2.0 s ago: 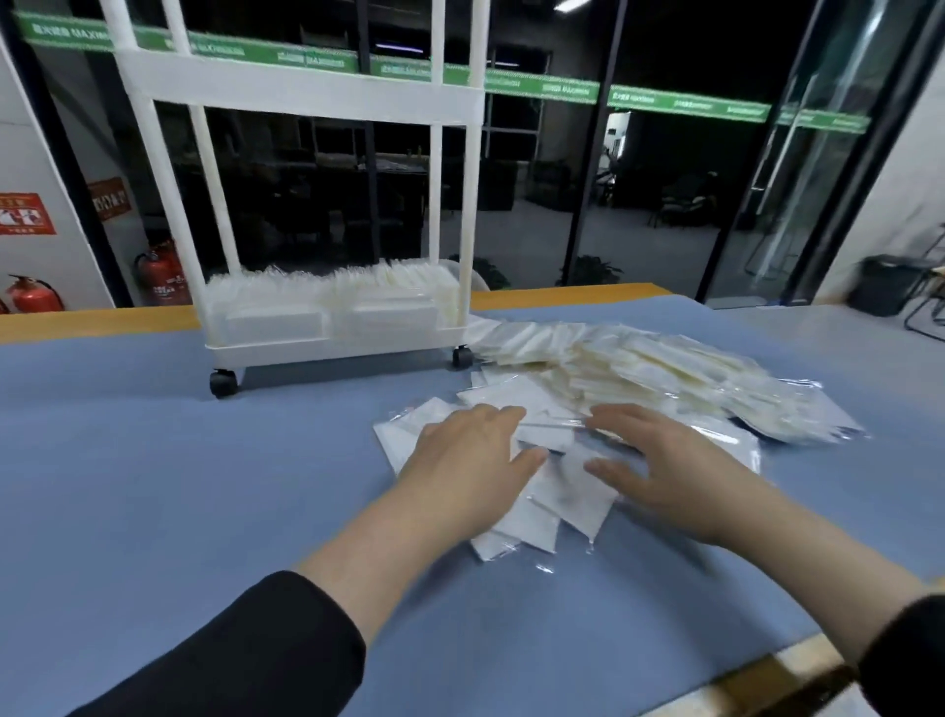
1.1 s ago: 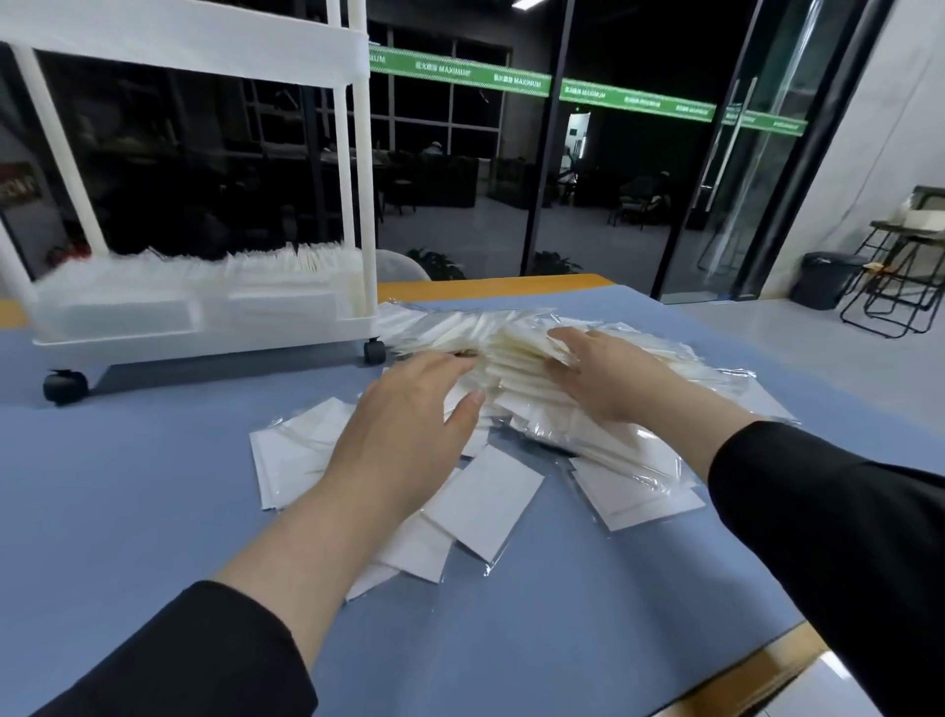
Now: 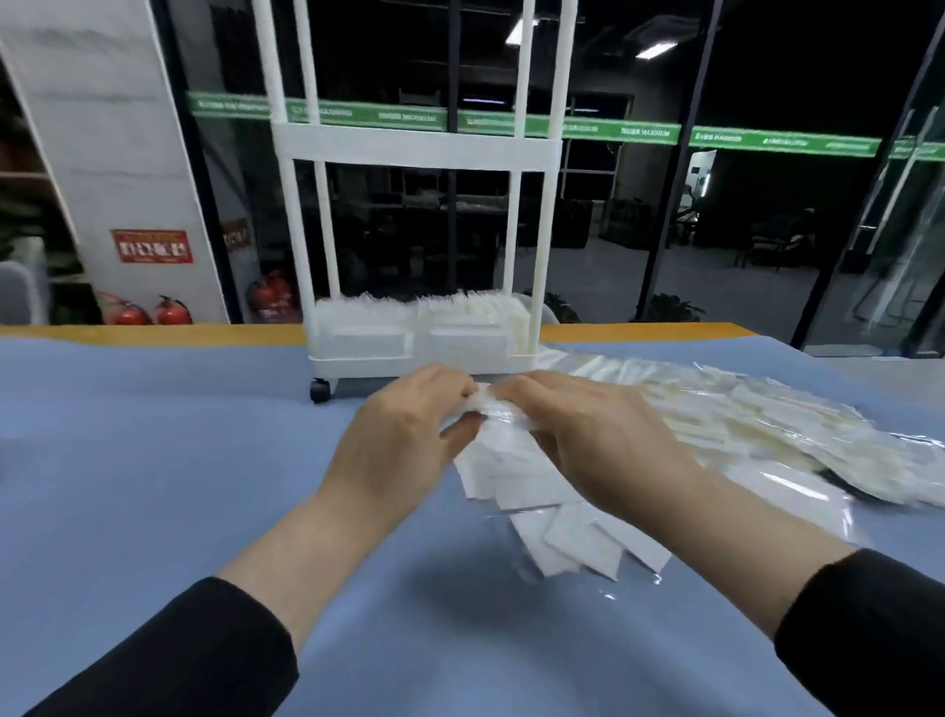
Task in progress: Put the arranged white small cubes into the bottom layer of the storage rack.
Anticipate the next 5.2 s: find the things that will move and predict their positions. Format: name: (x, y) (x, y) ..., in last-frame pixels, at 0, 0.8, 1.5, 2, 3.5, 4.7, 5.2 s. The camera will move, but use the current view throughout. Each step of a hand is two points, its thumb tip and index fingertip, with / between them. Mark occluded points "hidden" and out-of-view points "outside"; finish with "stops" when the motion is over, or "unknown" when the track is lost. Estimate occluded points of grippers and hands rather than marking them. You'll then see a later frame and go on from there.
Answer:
first stack of white wrapped packets: (496, 414) (324, 413) (292, 442) (306, 453) (309, 445) (353, 462) (347, 457)
left hand: (474, 415)/(464, 404) (306, 422)/(303, 398) (242, 371)/(296, 378) (282, 373)/(294, 423) (224, 392)/(243, 394) (318, 411)/(322, 420) (310, 402)/(313, 415)
right hand: (540, 416)/(484, 399) (337, 446)/(330, 412) (316, 457)/(335, 440) (323, 473)/(331, 451) (285, 466)/(299, 421) (336, 474)/(360, 407) (356, 465)/(375, 402)

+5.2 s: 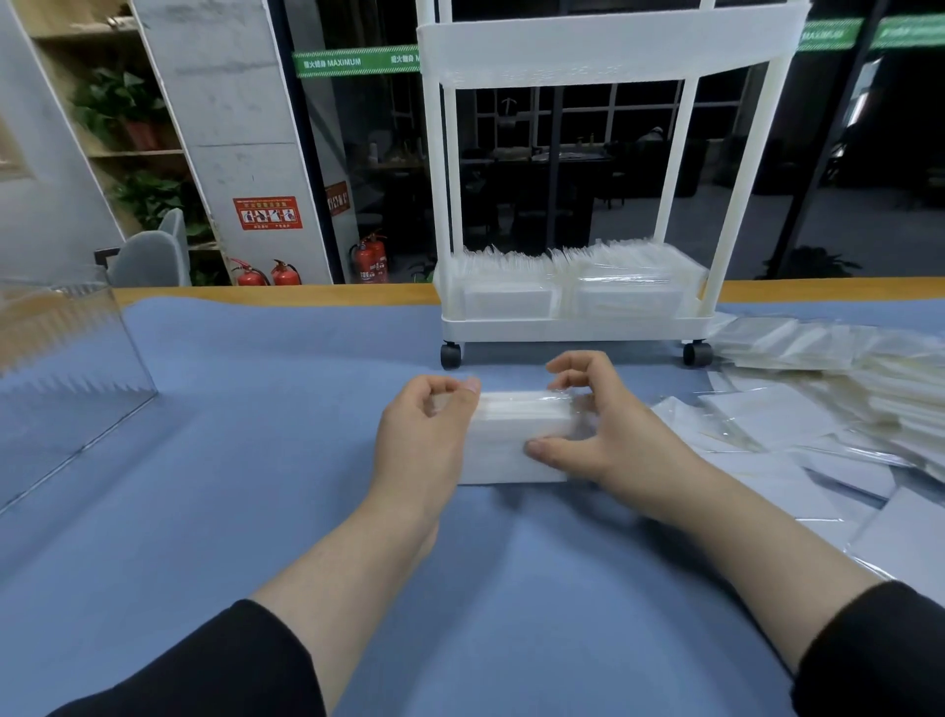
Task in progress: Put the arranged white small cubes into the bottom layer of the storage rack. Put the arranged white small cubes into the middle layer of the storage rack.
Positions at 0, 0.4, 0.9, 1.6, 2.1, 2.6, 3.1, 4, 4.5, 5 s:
first stack of white wrapped packets: (514, 438) (522, 430) (540, 392) outside outside (450, 18) (441, 13) (448, 18) stops
left hand: (469, 371)/(470, 385) (506, 399)/(491, 372) (483, 391)/(496, 366) outside outside (415, 22)/outside outside (309, 10)/(324, 40) (649, 371)/(610, 391) (885, 296)/(822, 299)
right hand: (524, 447)/(544, 373) (553, 441)/(546, 412) (551, 393)/(558, 370) outside outside (459, 31)/(485, 22) outside/(453, 14) outside outside/(936, 434) outside

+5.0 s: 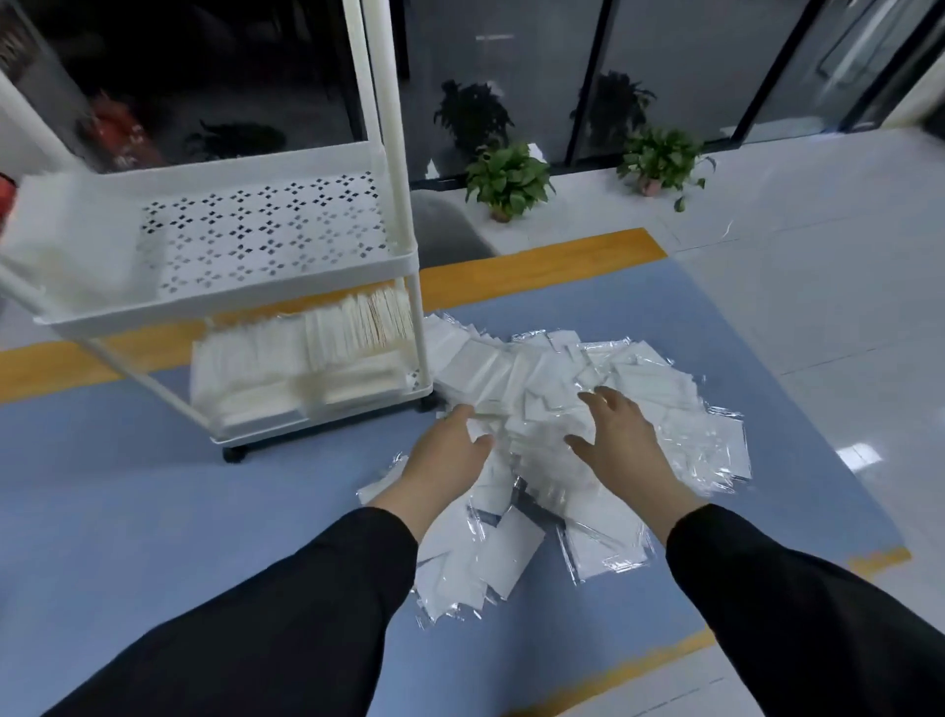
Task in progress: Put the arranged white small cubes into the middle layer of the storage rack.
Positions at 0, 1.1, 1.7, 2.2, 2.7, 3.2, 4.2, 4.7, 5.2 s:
second stack of white wrapped packets: (495, 373) (495, 373) (507, 380) (539, 404) (521, 452) (453, 547) (299, 555) (314, 543) (310, 557)
left hand: (487, 433)/(472, 408) (529, 366)/(494, 331) (491, 329)/(460, 317) (527, 372)/(518, 357) (504, 426)/(508, 410) (422, 547)/(419, 510) (254, 514)/(275, 523) (304, 534)/(297, 538) (286, 541)/(296, 518)
right hand: (568, 439)/(585, 397) (552, 392)/(556, 393) (534, 361)/(549, 353) (545, 388)/(545, 388) (538, 444)/(531, 415) (492, 530)/(477, 493) (311, 547)/(332, 527) (348, 525)/(336, 502) (331, 528)/(316, 494)

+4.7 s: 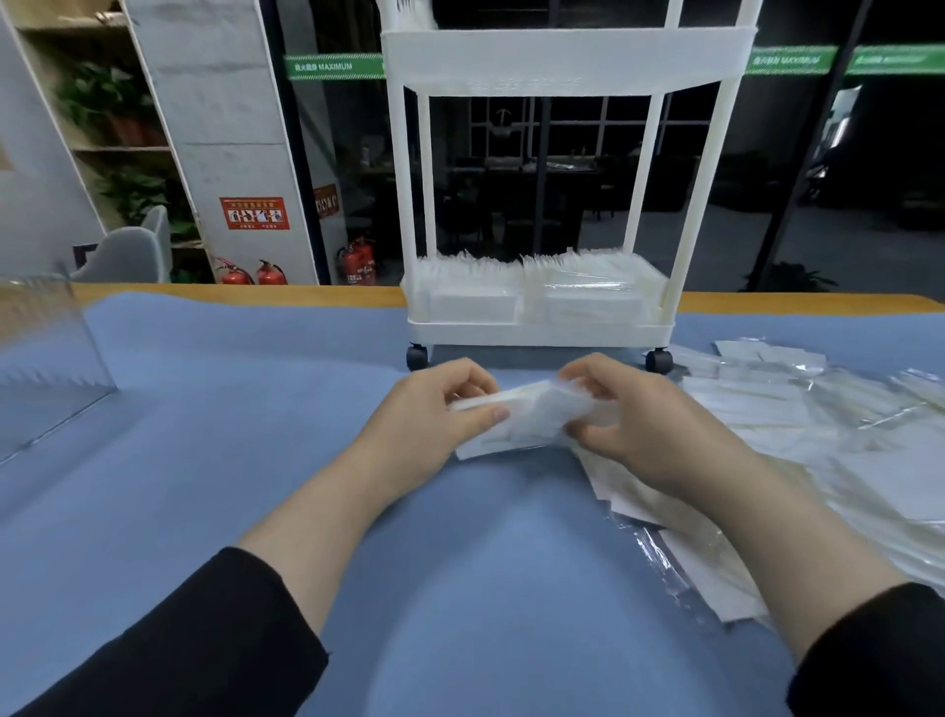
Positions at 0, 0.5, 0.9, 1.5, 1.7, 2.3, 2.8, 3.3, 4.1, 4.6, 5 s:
second stack of white wrapped packets: (520, 417) (516, 426) (503, 432) (506, 426) (510, 420) (529, 414) (532, 418) (544, 401) (553, 435) (534, 438) (544, 427)
small bunch of white wrapped packets: (746, 399) (746, 399) (746, 399) (746, 399) (746, 399) (733, 405) (725, 410) (654, 339) (583, 350) (571, 395) (550, 374)
left hand: (506, 408)/(497, 405) (510, 352)/(505, 375) (474, 356)/(471, 397) (491, 367)/(496, 389) (521, 420)/(508, 406) (509, 430)/(507, 409) (502, 433)/(507, 404) (517, 420)/(519, 391) (527, 429)/(526, 406) (519, 425)/(514, 362) (524, 420)/(514, 340)
right hand: (564, 425)/(556, 382) (537, 426)/(538, 353) (523, 441)/(512, 387) (531, 430)/(513, 398) (538, 430)/(516, 405) (643, 340)/(641, 315) (753, 406)/(736, 391) (669, 331)/(672, 342) (614, 343)/(602, 372) (599, 386)/(611, 415) (587, 369)/(572, 402)

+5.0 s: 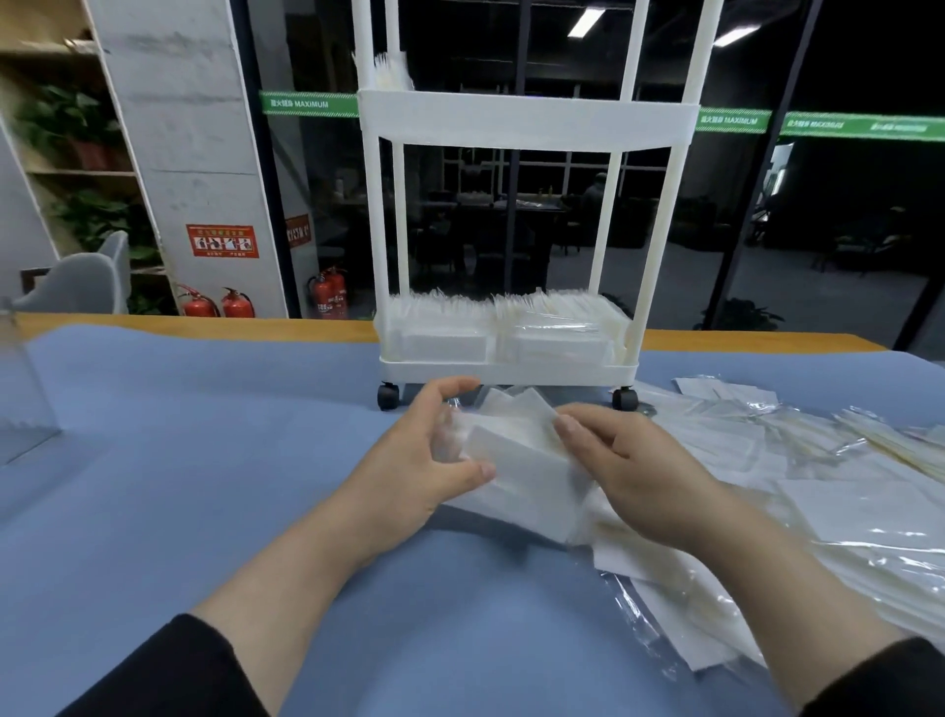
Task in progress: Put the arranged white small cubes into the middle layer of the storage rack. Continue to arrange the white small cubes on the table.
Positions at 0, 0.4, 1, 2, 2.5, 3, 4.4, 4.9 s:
second stack of white wrapped packets: (514, 473) (499, 487) (506, 491) (480, 298) outside (469, 66) (428, 126) (428, 126)
left hand: (495, 466)/(485, 385) (485, 397)/(448, 459) (481, 421)/(480, 448) (428, 325)/(435, 263) outside/(282, 3) (336, 17)/(343, 42) (279, 7)/(278, 41) (755, 325)/(743, 341)
right hand: (555, 415)/(541, 449) (495, 486)/(501, 447) (519, 505)/(506, 448) (489, 278)/(499, 250) outside (476, 29)/(488, 11) outside outside

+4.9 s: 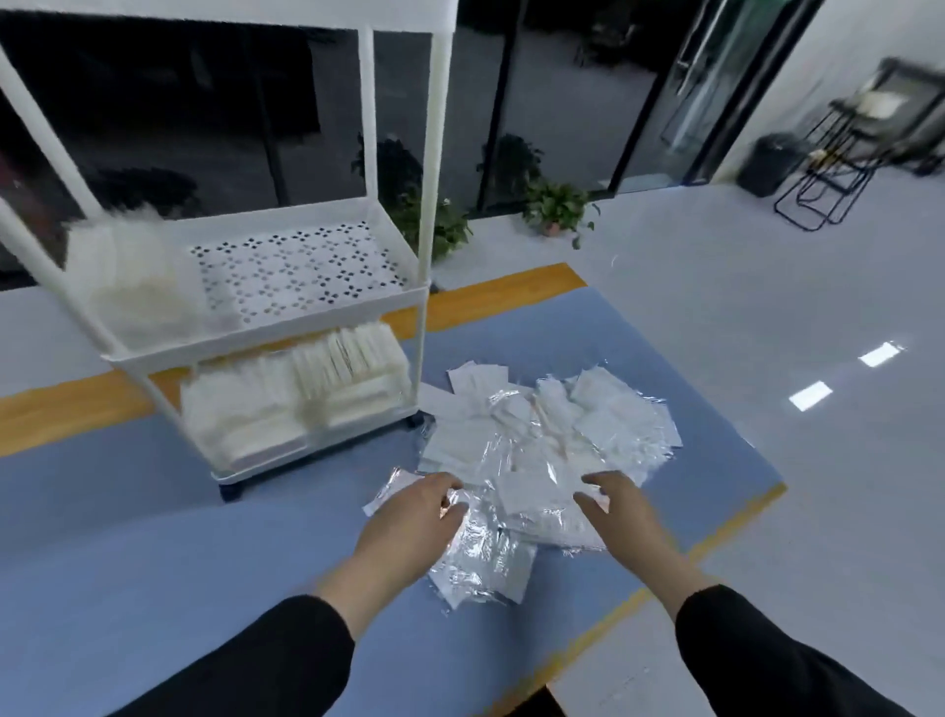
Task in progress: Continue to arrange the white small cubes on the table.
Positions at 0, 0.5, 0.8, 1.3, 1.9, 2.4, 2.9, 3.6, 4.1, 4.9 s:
third stack of white wrapped packets: (555, 414) (555, 414) (555, 414) (556, 403) (554, 410) (526, 403) (494, 395) (381, 431) (338, 445) (316, 452)
left hand: (463, 497)/(463, 479) (535, 432)/(525, 415) (525, 427)/(509, 411) (522, 403)/(517, 397) (545, 373)/(544, 387) (522, 377)/(522, 381) (498, 371)/(488, 369) (388, 416)/(384, 406) (338, 424)/(339, 418) (316, 434)/(323, 420)
right hand: (577, 500)/(581, 486) (553, 428)/(569, 396) (531, 425)/(563, 393) (569, 399)/(567, 394) (570, 387)/(556, 365) (541, 389)/(535, 373) (537, 394)/(528, 394) (487, 423)/(478, 416) (353, 438)/(338, 429) (339, 484)/(338, 457)

